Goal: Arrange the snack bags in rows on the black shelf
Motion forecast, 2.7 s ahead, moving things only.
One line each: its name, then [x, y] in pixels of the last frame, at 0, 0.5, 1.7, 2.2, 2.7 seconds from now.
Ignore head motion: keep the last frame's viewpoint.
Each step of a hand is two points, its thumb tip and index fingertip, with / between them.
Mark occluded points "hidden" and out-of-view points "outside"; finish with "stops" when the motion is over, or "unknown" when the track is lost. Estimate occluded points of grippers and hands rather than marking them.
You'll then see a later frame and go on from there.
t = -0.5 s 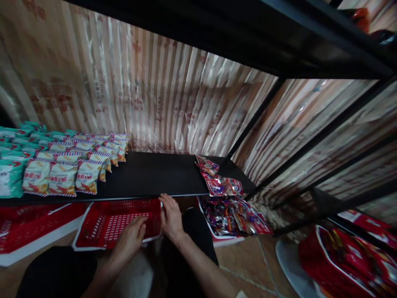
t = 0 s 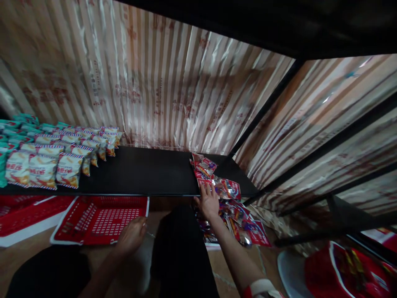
red and silver foil snack packet: [209, 184] [214, 186] [203, 191] [204, 189] [206, 189]
red and silver foil snack packet: [228, 189] [228, 189] [220, 185] [216, 183] [219, 185]
left hand: [143, 225]/[148, 221] [159, 212]/[161, 209] [202, 200]/[202, 187] [204, 199]/[203, 190] [205, 194]/[203, 187]
right hand: [197, 197]/[202, 185] [197, 195]/[198, 183] [220, 182]/[224, 179] [216, 183]/[219, 180] [221, 183]/[222, 181]

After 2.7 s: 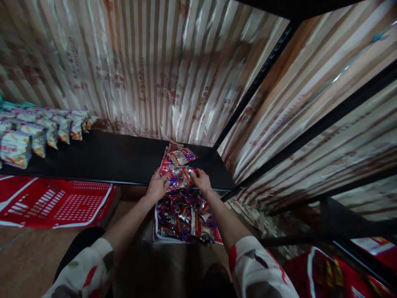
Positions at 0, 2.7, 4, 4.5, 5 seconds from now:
red and silver foil snack packet: [175, 178] [168, 180] [155, 177] [135, 168] [122, 159]
red basket full of foil snack packets: [184, 217] [158, 217] [156, 213] stops
left hand: [168, 182]/[169, 175] [122, 208]/[119, 210] [142, 174]/[141, 173] [120, 156]/[120, 156] [116, 155]/[114, 155]
right hand: [192, 172]/[195, 170] [194, 190]/[196, 185] [172, 175]/[173, 179] [142, 180]/[150, 178] [127, 170]/[133, 172]

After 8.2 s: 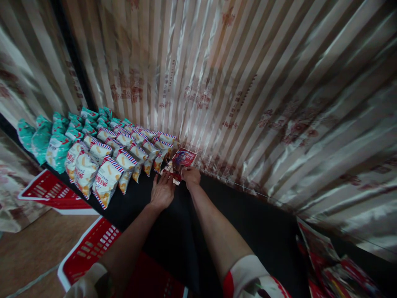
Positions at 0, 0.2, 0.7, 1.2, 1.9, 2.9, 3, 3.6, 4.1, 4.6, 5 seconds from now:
left hand: [173, 184]/[175, 177] [173, 185]/[174, 176] [175, 189]/[177, 180] [232, 290]/[244, 284] unknown
right hand: [182, 169]/[183, 170] [181, 170]/[182, 171] [198, 189]/[198, 183] [263, 294]/[253, 265] unknown

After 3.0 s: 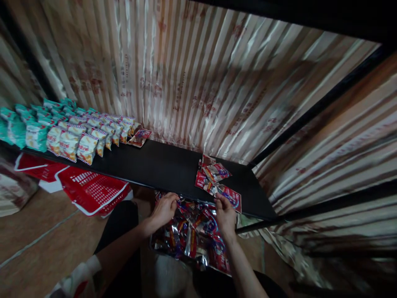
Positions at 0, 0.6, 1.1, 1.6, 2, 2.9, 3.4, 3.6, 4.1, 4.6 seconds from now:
red and silver foil snack packet: [225, 195] [225, 195] [218, 193] [208, 194] [197, 193] [173, 178] [168, 173] [165, 170] [155, 170] [154, 167]
left hand: [174, 201]/[181, 201] [191, 211]/[192, 212] [205, 189]/[206, 181] [194, 188]/[197, 185] [187, 185]/[188, 177] [168, 168]/[168, 164] [164, 161]/[163, 160] [162, 161]/[162, 157] [152, 161]/[161, 158] [154, 155]/[158, 155]
right hand: [219, 199]/[217, 195] [234, 217]/[232, 214] [228, 192]/[233, 189] [212, 191]/[219, 188] [198, 188]/[203, 190] [179, 173]/[181, 175] [169, 167]/[174, 170] [164, 164]/[169, 167] [168, 160]/[174, 154] [160, 159]/[161, 163]

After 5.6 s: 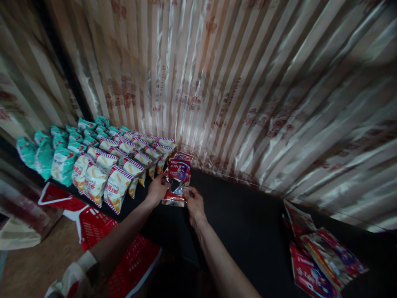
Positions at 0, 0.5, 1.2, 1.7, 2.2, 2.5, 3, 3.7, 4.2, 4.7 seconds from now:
red and silver foil snack packet: [182, 158] [182, 158] [182, 158] [182, 158] [179, 165] [178, 165] [179, 173] stops
red and silver foil snack packet: [177, 183] [176, 179] [177, 177] [182, 181] [195, 186] [198, 187] [200, 190] [201, 189] [210, 189] [194, 180]
left hand: [170, 184]/[168, 175] [165, 177]/[169, 173] [169, 174]/[170, 173] [174, 180]/[175, 178] [175, 182]/[178, 179] [174, 182]/[178, 179] [178, 188]/[179, 189] [178, 193]/[181, 192] [179, 195]/[183, 191] [174, 184]/[177, 179]
right hand: [184, 188]/[184, 189] [180, 185]/[180, 184] [179, 182]/[181, 181] [185, 185]/[185, 185] [200, 193]/[201, 189] [204, 195]/[204, 190] [208, 197]/[208, 192] [208, 197]/[208, 191] [216, 196]/[219, 192] [201, 188]/[202, 183]

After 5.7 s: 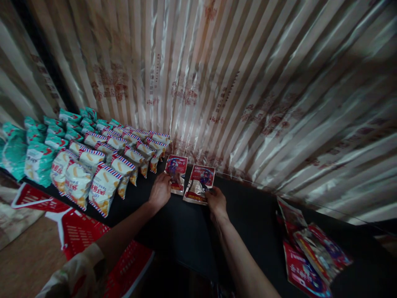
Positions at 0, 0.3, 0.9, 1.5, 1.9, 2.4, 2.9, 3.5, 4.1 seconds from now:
red and silver foil snack packet: [176, 174] [176, 174] [171, 180] [166, 186] stops
red and silver foil snack packet: [199, 184] [198, 180] [193, 174] [182, 166] [180, 166] [182, 166] stops
left hand: [169, 183]/[172, 180] [167, 183]/[172, 180] [161, 190]/[165, 183] [156, 195]/[158, 189] [156, 196]/[159, 190] [157, 201]/[160, 195] [163, 208]/[163, 196] [160, 207]/[162, 203] [159, 209]/[162, 206]
right hand: [206, 192]/[207, 186] [204, 188]/[205, 181] [199, 181]/[198, 175] [189, 173]/[190, 167] [190, 174]/[193, 168] [185, 180]/[184, 176] [188, 181]/[187, 177] [190, 185]/[188, 182] [176, 189]/[176, 191]

